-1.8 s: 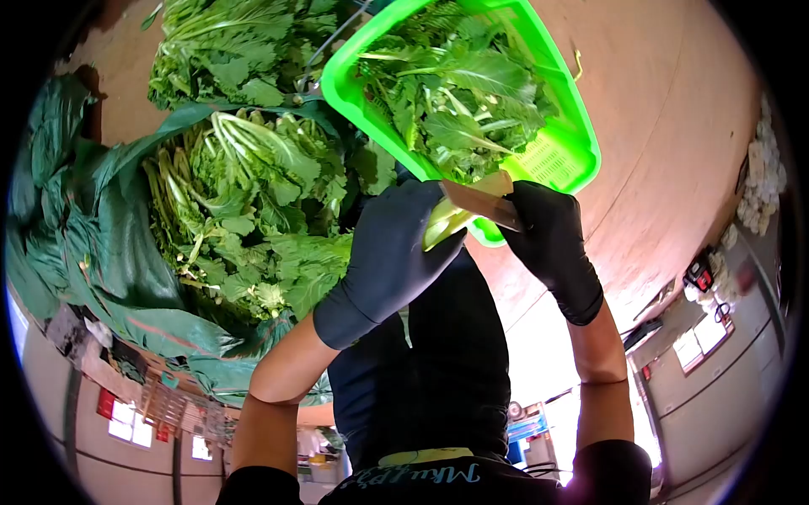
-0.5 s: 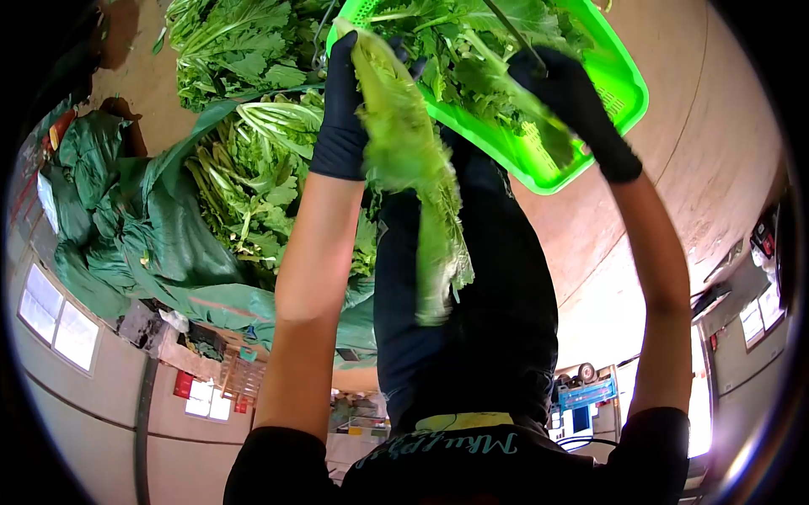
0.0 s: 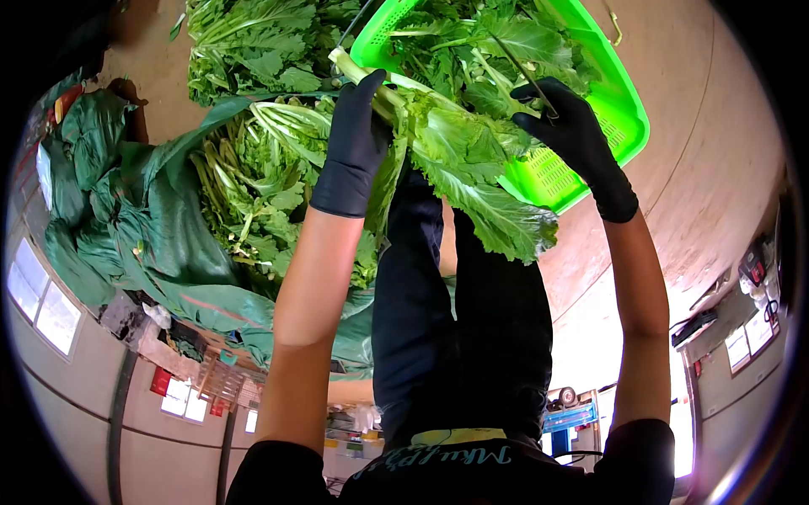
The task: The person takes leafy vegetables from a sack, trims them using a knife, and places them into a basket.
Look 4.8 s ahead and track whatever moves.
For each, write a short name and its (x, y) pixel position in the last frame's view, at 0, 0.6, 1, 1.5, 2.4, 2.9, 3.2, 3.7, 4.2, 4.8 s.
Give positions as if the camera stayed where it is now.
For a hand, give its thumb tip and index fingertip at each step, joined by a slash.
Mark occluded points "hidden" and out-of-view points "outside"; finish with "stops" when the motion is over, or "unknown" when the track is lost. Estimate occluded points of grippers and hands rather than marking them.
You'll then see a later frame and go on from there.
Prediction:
knife with wooden handle: (526, 76) (491, 111) (512, 136) (529, 156) (588, 131) (668, 123) (633, 99) (605, 89) (510, 221) (620, 169)
leafy mustard green: (442, 145) (441, 147) (515, 93) (515, 93) (515, 93) hidden hidden hidden hidden hidden
leafy mustard green: (297, 133) (297, 133) (297, 133) (316, 135) (513, 180) (570, 147) (559, 167) (520, 142) (469, 142) (432, 119)
left hand: (371, 79)/(382, 71) (395, 83)/(405, 79) (422, 110)/(402, 101) (280, 115)/(269, 127) (543, 175)/(534, 131) (563, 72)/(553, 39) (603, 141)/(589, 113) (520, 72)/(522, 72) (421, 61)/(426, 59) (333, 75)/(351, 70)
right hand: (519, 118)/(515, 93) (490, 139)/(492, 127) (575, 116)/(584, 114) (524, 169)/(528, 165) (579, 147)/(590, 148) (642, 133)/(638, 136) (612, 111)/(607, 113) (589, 133)/(593, 113) (510, 222)/(512, 205) (583, 191)/(588, 175)

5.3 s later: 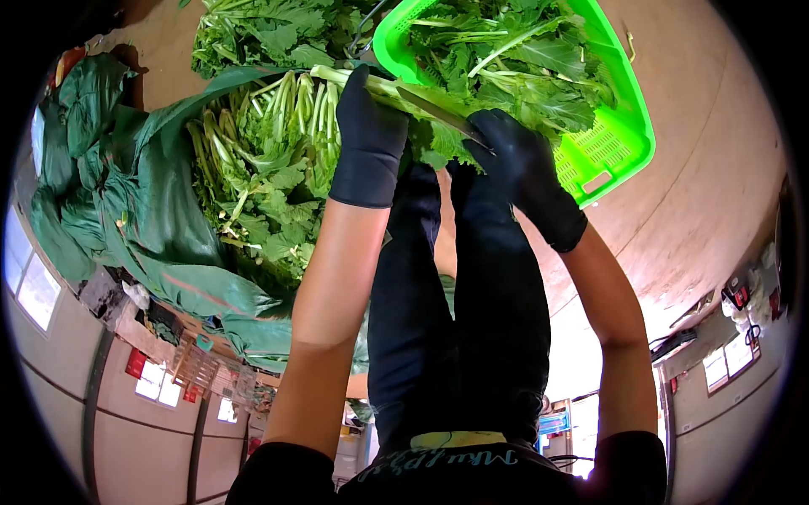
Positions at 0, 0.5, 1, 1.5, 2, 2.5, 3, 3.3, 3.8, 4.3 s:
knife with wooden handle: (449, 119) (558, 172) (532, 138) (487, 152) (439, 198) (598, 172) (643, 103) (647, 80) (499, 52) (616, 109)
green woven sack: (167, 208) (167, 208) (149, 232) (166, 195) stops
leafy mustard green: (436, 111) (287, 64) hidden hidden hidden hidden hidden hidden hidden hidden
leafy mustard green: hidden hidden (231, 155) (232, 160) (226, 264) (437, 192) (564, 185) (528, 128) (505, 173) (456, 170)
left hand: (358, 70)/(373, 66) (207, 56)/(227, 55) (188, 160)/(185, 154) (205, 143)/(199, 142) (243, 268)/(219, 229) (546, 227)/(575, 180) (602, 124)/(597, 127) (481, 55)/(484, 68) (502, 76)/(501, 81) (361, 56)/(393, 53)
right hand: (471, 147)/(476, 129) (541, 198)/(543, 192) (534, 170)/(538, 156) (484, 176)/(487, 167) (425, 209)/(442, 211) (596, 200)/(604, 201) (625, 120)/(616, 124) (635, 92)/(631, 90) (506, 96)/(506, 62) (602, 124)/(609, 104)

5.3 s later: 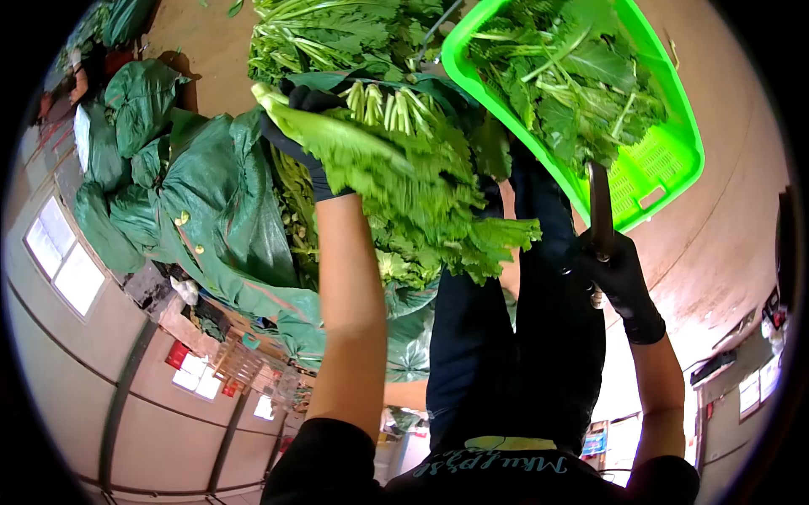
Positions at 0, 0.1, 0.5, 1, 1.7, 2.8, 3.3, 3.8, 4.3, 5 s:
knife with wooden handle: (602, 221) (605, 197) (571, 185) (529, 182) (503, 203) (687, 125) (656, 157) (651, 143) (662, 173) (664, 157)
green woven sack: (234, 208) (234, 208) (221, 212) (242, 219) (248, 196) stops
leafy mustard green: (392, 170) (369, 118) hidden hidden hidden hidden hidden hidden hidden hidden
leafy mustard green: hidden hidden hidden (296, 166) (324, 182) (599, 195) (607, 196) (612, 221) (588, 220) (599, 185)
left hand: (265, 113)/(290, 81) (218, 93)/(240, 68) (297, 139)/(299, 139) (250, 124)/(246, 124) (323, 175)/(304, 153) (664, 175)/(659, 143) (656, 159)/(645, 145) (666, 157)/(655, 161) (638, 153)/(627, 151) (644, 136)/(633, 132)
right hand: (574, 260)/(576, 258) (579, 237)/(582, 242) (546, 224)/(553, 229) (513, 219)/(517, 217) (494, 218)/(507, 218) (691, 170)/(683, 144) (663, 178)/(672, 183) (653, 162)/(660, 165) (655, 178)/(661, 180) (654, 177)/(655, 190)

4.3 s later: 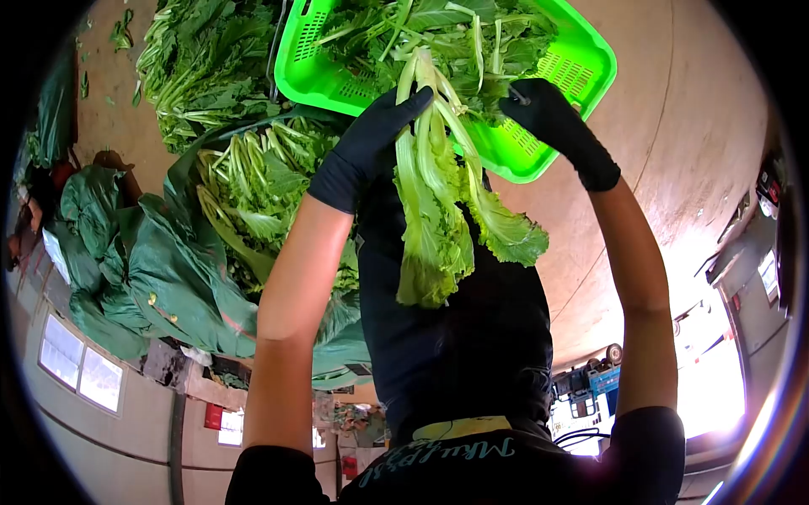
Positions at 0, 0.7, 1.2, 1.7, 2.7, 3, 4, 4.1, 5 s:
knife with wooden handle: (512, 92) (517, 72) (480, 131) (558, 86) (423, 148) (387, 170) (532, 62) (516, 21) (425, 23)
leafy mustard green: (442, 183) (440, 142) (423, 136) (462, 129) (404, 60) (404, 60) hidden hidden hidden
leafy mustard green: hidden hidden hidden hidden (231, 235) (205, 270) (424, 128) (425, 135) (416, 124)
left hand: (429, 94)/(435, 95) (410, 76)/(414, 75) (366, 52)/(372, 54) (395, 51)/(400, 49) (216, 208)/(208, 210) (196, 261)/(179, 253) (457, 84)/(442, 47) (436, 65)/(425, 51) (335, 74)/(375, 64)
right hand: (503, 103)/(515, 101) (512, 101)/(523, 114) (467, 151)/(478, 125) (531, 132)/(538, 119) (426, 166)/(435, 168) (383, 184)/(396, 183) (528, 84)/(538, 94) (497, 58)/(508, 67) (412, 62)/(415, 60)

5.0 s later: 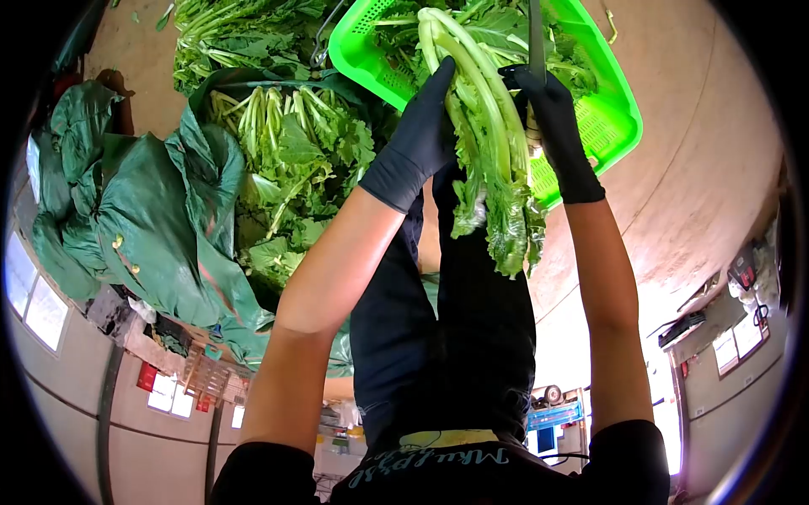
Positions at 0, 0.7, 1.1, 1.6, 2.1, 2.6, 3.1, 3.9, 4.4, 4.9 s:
knife with wooden handle: (536, 53) (532, 52) (507, 19) (514, 109) (514, 153) (473, 154) (476, 183) (440, 180) (523, 180) (652, 153)
green woven sack: (177, 227) (177, 227) (177, 227) (177, 227) (142, 233) (167, 248) (184, 227) stops
leafy mustard green: (487, 139) (446, 114) (437, 121) (375, 156) (194, 45) hidden hidden hidden hidden hidden
leafy mustard green: hidden hidden hidden hidden hidden hidden (270, 135) (168, 283) (477, 177) (565, 168)
left hand: (442, 61)/(474, 68) (455, 94)/(439, 67) (465, 87)/(449, 68) (354, 89)/(382, 84) (183, 89)/(192, 85) (113, 239)/(112, 234) (265, 112)/(248, 113) (186, 327)/(171, 312) (501, 190)/(482, 150) (607, 173)/(593, 128)
right hand: (511, 82)/(509, 81) (495, 80)/(501, 75) (500, 76)/(503, 31) (569, 83)/(567, 57) (513, 168)/(524, 170) (477, 174)/(489, 181) (469, 201)/(477, 208) (433, 205)/(450, 207) (555, 211)/(581, 195) (617, 175)/(617, 164)

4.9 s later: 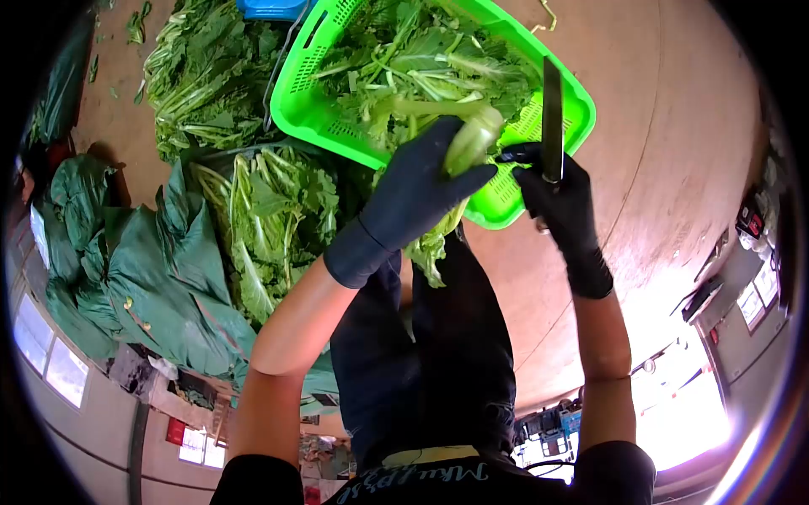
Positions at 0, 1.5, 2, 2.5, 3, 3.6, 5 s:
knife with wooden handle: (552, 133) (542, 167) (482, 140) (483, 142) (397, 153) (503, 125) (368, 147)
leafy mustard green: (442, 183) (434, 235) (411, 244) (393, 264) (376, 228) (338, 176) (319, 165)
left hand: (489, 174)/(469, 132) (495, 227)/(482, 212) (449, 180)/(457, 192) (400, 236)/(408, 209) (350, 172)/(361, 152) (240, 136)/(269, 122) (216, 176)/(248, 144)
right hand: (510, 171)/(517, 158) (528, 181)/(512, 187) (469, 147)/(452, 149) (463, 175)/(465, 167) (408, 193)/(408, 170) (486, 176)/(496, 149) (357, 200)/(367, 180)

